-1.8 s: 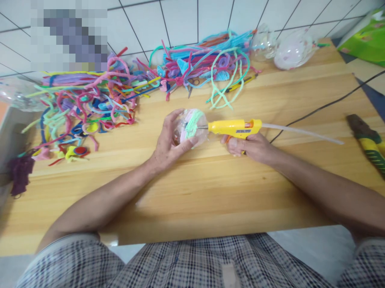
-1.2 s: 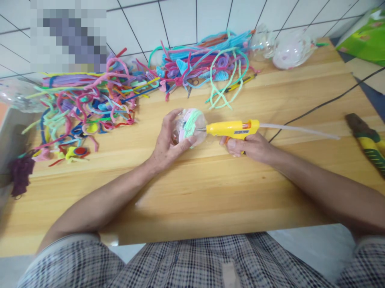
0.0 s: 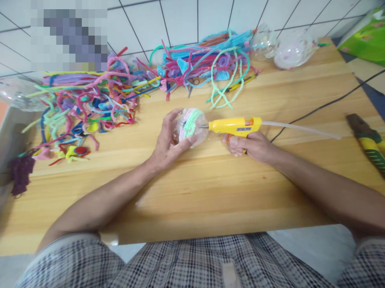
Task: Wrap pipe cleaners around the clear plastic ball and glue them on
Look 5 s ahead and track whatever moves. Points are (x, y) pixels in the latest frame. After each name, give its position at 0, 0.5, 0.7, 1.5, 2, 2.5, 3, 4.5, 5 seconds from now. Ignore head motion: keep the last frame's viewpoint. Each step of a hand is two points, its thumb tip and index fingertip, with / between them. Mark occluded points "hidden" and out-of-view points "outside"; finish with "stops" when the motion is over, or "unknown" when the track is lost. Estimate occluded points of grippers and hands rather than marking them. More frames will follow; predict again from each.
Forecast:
clear plastic ball wrapped with pipe cleaners: (190, 127) (190, 127) (190, 127) (191, 128) (192, 128) (193, 130) (195, 132) stops
yellow hot glue gun: (235, 126) (234, 125) (234, 124) (231, 122) (232, 121) (234, 118) (232, 121) stops
left hand: (193, 142)/(181, 110) (193, 142)/(181, 110) (193, 142)/(181, 110) (194, 144)/(182, 111) (195, 145)/(183, 111) (196, 148)/(185, 113) (196, 153)/(188, 116) stops
right hand: (227, 139)/(224, 143) (225, 140)/(224, 142) (227, 137)/(225, 141) (230, 133)/(226, 142) (231, 131)/(227, 141) (234, 128)/(230, 138) (233, 131)/(231, 141) stops

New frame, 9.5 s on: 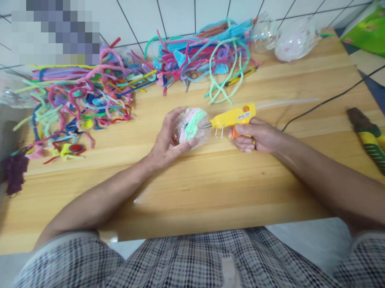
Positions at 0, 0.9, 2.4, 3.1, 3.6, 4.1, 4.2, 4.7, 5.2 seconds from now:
clear plastic ball wrapped with pipe cleaners: (192, 127) (193, 127) (193, 128) (185, 122) stops
yellow hot glue gun: (233, 116) (233, 119) (235, 120) (225, 149) (219, 148) (218, 146) stops
left hand: (193, 148)/(184, 110) (194, 149)/(186, 111) (196, 149)/(185, 111) (195, 140)/(177, 107) (197, 142)/(179, 107) (193, 141)/(178, 106) (193, 141)/(179, 106) (192, 137)/(184, 107) (191, 138)/(183, 107)
right hand: (234, 127)/(231, 136) (232, 131)/(230, 140) (236, 130)/(231, 140) (227, 140)/(215, 133) (224, 139)/(214, 137) (223, 138)/(215, 135) (222, 136)/(216, 135) (223, 136)/(210, 135) (222, 135)/(212, 135)

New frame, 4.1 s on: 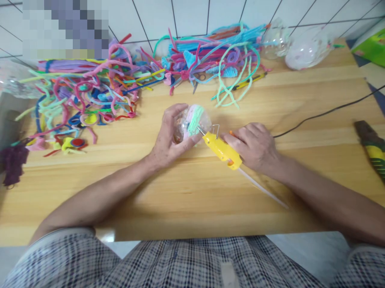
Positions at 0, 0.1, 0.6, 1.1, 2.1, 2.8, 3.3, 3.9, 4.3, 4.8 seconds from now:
right hand: (228, 142)/(220, 139) (227, 141)/(221, 139) (228, 141)/(216, 138) (228, 139)/(217, 138) (226, 144)/(218, 134) (224, 147)/(218, 136) (226, 144)/(218, 137) (223, 146)/(219, 136) (222, 152)/(218, 136) (224, 149)/(218, 135)

